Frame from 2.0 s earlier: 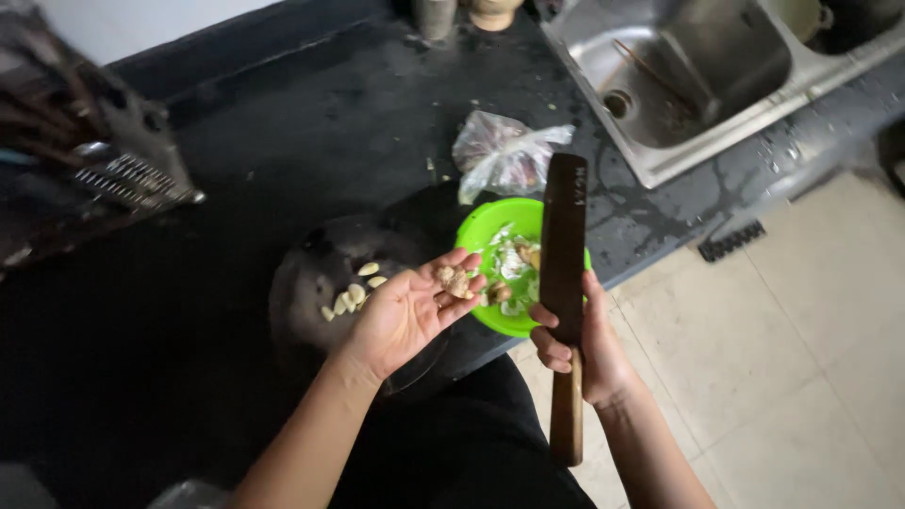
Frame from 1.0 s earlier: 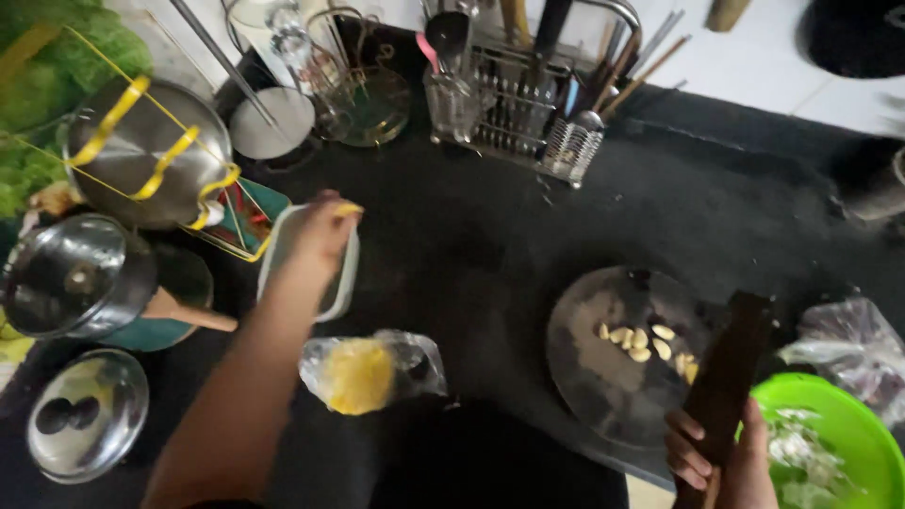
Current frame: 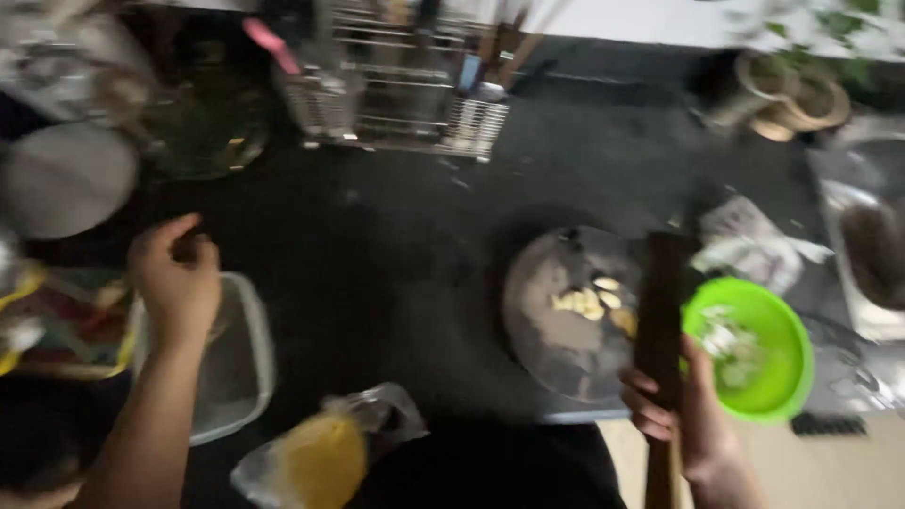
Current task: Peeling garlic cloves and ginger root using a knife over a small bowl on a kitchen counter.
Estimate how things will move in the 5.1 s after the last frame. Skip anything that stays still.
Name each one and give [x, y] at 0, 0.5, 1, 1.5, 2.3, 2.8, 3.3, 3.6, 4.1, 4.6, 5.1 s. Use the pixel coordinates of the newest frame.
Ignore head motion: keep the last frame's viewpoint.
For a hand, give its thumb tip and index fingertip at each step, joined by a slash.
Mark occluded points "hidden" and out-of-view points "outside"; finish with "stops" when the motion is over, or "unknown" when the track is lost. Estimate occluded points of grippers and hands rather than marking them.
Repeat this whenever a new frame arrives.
large knife with wooden handle: [659, 353] [714, 390] [760, 403] [781, 396] [794, 374] [785, 363] [767, 358] [771, 355] [771, 353] [756, 353] [741, 357]
elongated cut ginger piece: [624, 321] [624, 321] [739, 361] [758, 352] [771, 340] [765, 329] [752, 338] [766, 336] [788, 339] [771, 336] [732, 319]
left hand: [206, 245]/[202, 230] [659, 376]/[658, 357] [689, 349]/[688, 341] [717, 348]/[723, 333] [725, 339]/[725, 321] [719, 332]/[720, 316] [705, 343]/[708, 325] [715, 337]/[723, 320] [733, 346]/[750, 332] [721, 329]/[730, 319] [705, 309]/[696, 307]
right hand: [688, 335]/[664, 387] [756, 391]/[689, 388] [786, 427]/[729, 372] [793, 431]/[756, 391] [789, 403]/[801, 358] [783, 393]/[794, 348] [769, 381]/[768, 360] [764, 370]/[786, 339] [772, 361]/[771, 336] [752, 356]/[754, 333] [777, 343]/[748, 336]

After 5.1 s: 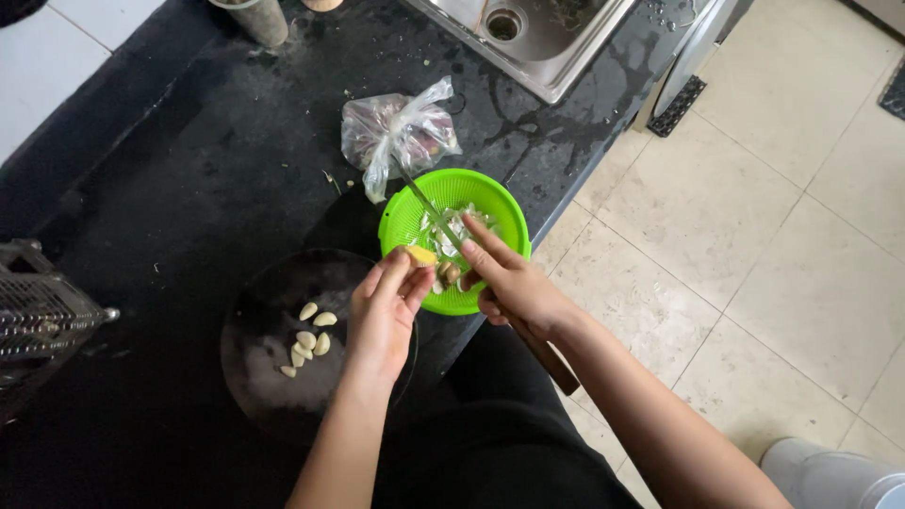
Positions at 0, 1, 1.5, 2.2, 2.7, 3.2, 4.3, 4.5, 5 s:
large knife with wooden handle: [468, 260] [439, 292] [467, 283] [520, 264] [532, 258] [489, 273] [449, 302] [449, 299] [457, 294]
elongated cut ginger piece: [417, 257] [424, 246] [418, 263] [282, 322] stops
small rounded ginger piece: [450, 273] [450, 273] [450, 273] [450, 273] [446, 264] [442, 255] [424, 265] [427, 264] [435, 268]
left hand: [405, 255]/[409, 248] [421, 268]/[428, 259] [429, 271]/[434, 269] [288, 327]/[278, 322] [446, 268]/[448, 266] [449, 271]/[442, 241] [440, 288]/[434, 271] [443, 293]/[437, 280] [449, 286]/[444, 276]
right hand: [466, 236]/[469, 221] [443, 304]/[438, 252] [470, 277]/[456, 250] [521, 233]/[502, 238] [539, 230]/[523, 259] [498, 264]/[484, 259] [445, 321]/[433, 268] [447, 317]/[436, 274] [456, 303]/[447, 274]

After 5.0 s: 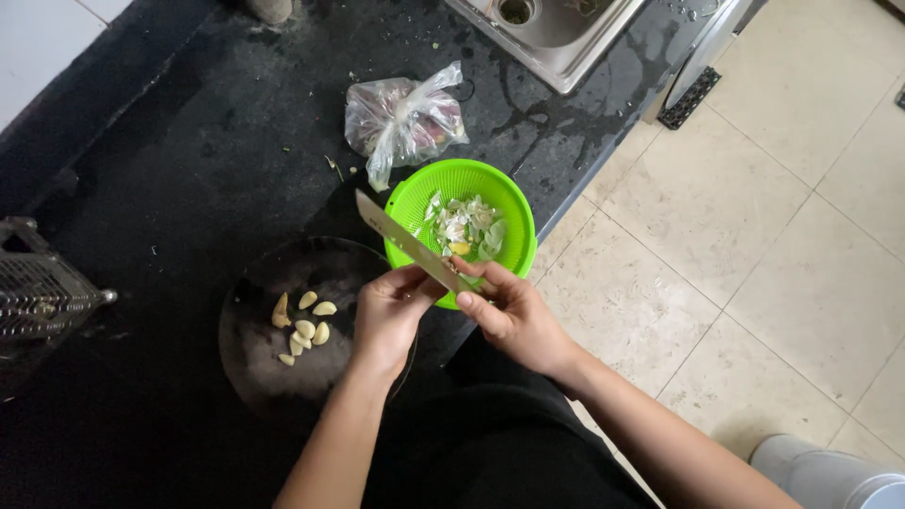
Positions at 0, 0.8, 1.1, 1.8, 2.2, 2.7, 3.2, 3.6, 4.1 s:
large knife with wooden handle: [461, 287] [476, 252] [476, 249] [478, 245] [472, 247] [472, 247] [489, 248] [456, 268] [454, 253]
small rounded ginger piece: [444, 266] [453, 245] [456, 240] [459, 234] [453, 237] [457, 242] [434, 254] stops
left hand: [453, 278]/[448, 267] [443, 252]/[442, 238] [431, 239]/[449, 233] [444, 249]/[450, 232] [445, 252]/[439, 239] [450, 259]/[436, 241] [443, 263]/[422, 241] [443, 257]/[431, 238] [442, 253]/[429, 241]
right hand: [460, 296]/[451, 266] [491, 238]/[476, 257] [481, 239]/[466, 234] [484, 242]/[471, 225] [484, 240]/[462, 231] [484, 240]/[468, 231] [500, 228]/[486, 252] [467, 264]/[454, 243] [463, 242]/[450, 253]

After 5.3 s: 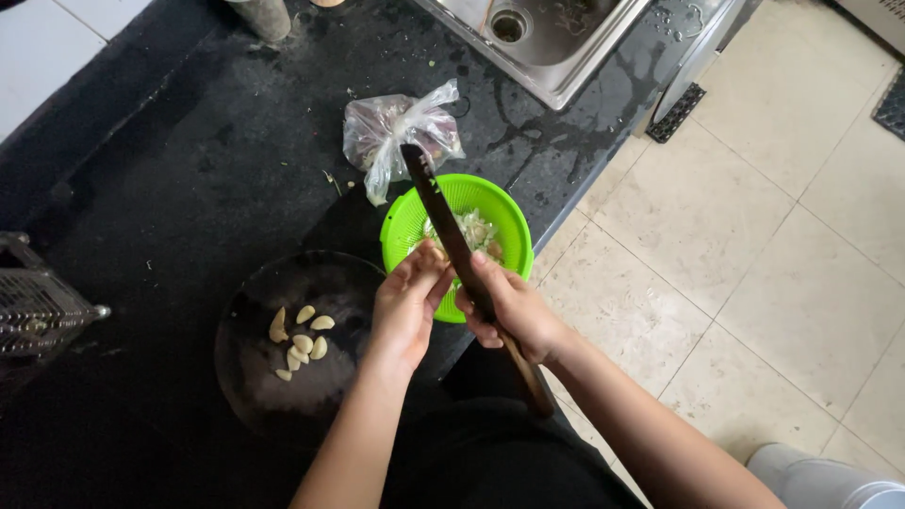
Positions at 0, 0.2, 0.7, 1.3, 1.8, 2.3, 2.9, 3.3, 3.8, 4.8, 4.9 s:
large knife with wooden handle: [465, 266] [463, 267] [461, 263] [488, 258] [539, 251] [545, 249] [542, 252] [500, 280] [480, 272] [463, 278] [460, 278]
small rounded ginger piece: [437, 252] [435, 251] [445, 251] hidden hidden [296, 305] stops
left hand: [442, 265]/[430, 245] [438, 259]/[438, 244] [444, 262]/[443, 245] [424, 246]/[433, 261] [313, 274]/[317, 259] [408, 267]/[414, 259] [490, 246]/[478, 236] [454, 257]/[452, 231] [443, 246]/[450, 233] [442, 267]/[450, 276] [439, 271]/[448, 280]
right hand: [480, 248]/[459, 278] [475, 255]/[453, 252] [469, 260]/[452, 249] [493, 236]/[481, 266] [548, 213]/[520, 237] [556, 212]/[526, 233] [554, 224]/[526, 241] [500, 264]/[487, 237] [487, 277]/[473, 246] [460, 295]/[457, 251] [456, 296]/[457, 251]

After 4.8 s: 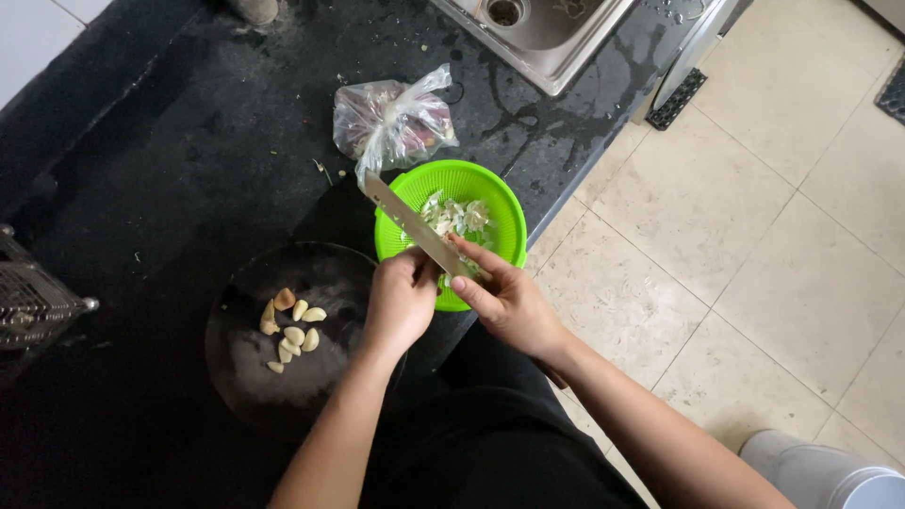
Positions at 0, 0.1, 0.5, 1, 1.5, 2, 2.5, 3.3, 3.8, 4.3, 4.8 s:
large knife with wooden handle: [457, 269] [454, 269] [456, 264] [486, 244] [469, 252] [459, 262] [461, 261] [478, 252] [457, 263] [464, 255] [463, 254]
left hand: [435, 258]/[444, 267] [433, 262]/[442, 270] [445, 261]/[452, 257] [439, 246]/[444, 244] [439, 249]/[445, 228] [440, 250]/[438, 236] [444, 267]/[431, 234] [437, 261]/[414, 221] [435, 251]/[431, 240] stops
right hand: [454, 286]/[451, 241] [450, 287]/[451, 241] [452, 276]/[454, 246] [500, 228]/[484, 261] [482, 247]/[457, 250] [469, 255]/[453, 241] [469, 261]/[459, 233] [488, 236]/[472, 266] [469, 258]/[458, 236] [475, 249]/[456, 256] [472, 237]/[459, 265]

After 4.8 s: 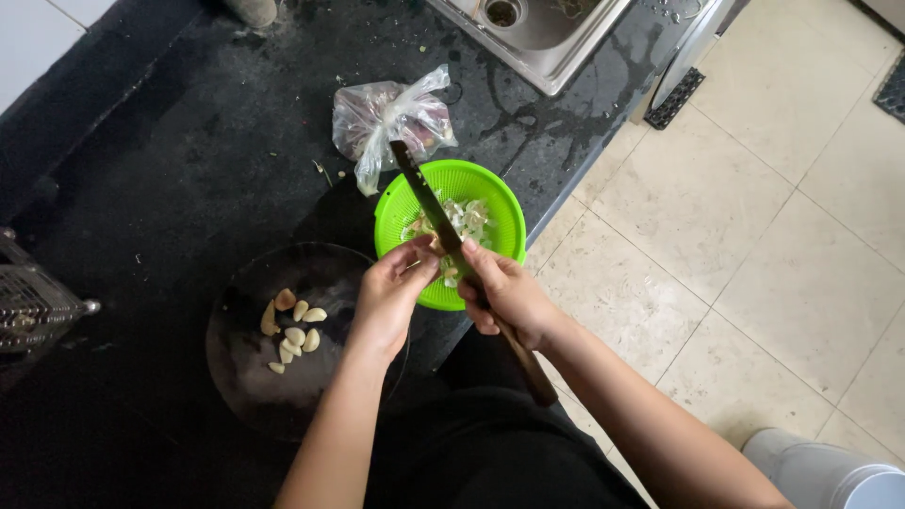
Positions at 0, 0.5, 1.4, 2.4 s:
large knife with wooden handle: [460, 254] [458, 261] [454, 263] [478, 257]
left hand: [440, 263]/[430, 237] [436, 268]/[422, 249] [436, 254]/[419, 240] [440, 278]/[430, 256]
right hand: [468, 238]/[456, 265] [463, 240]/[445, 252] [461, 261]/[454, 242] [479, 236]/[474, 241]

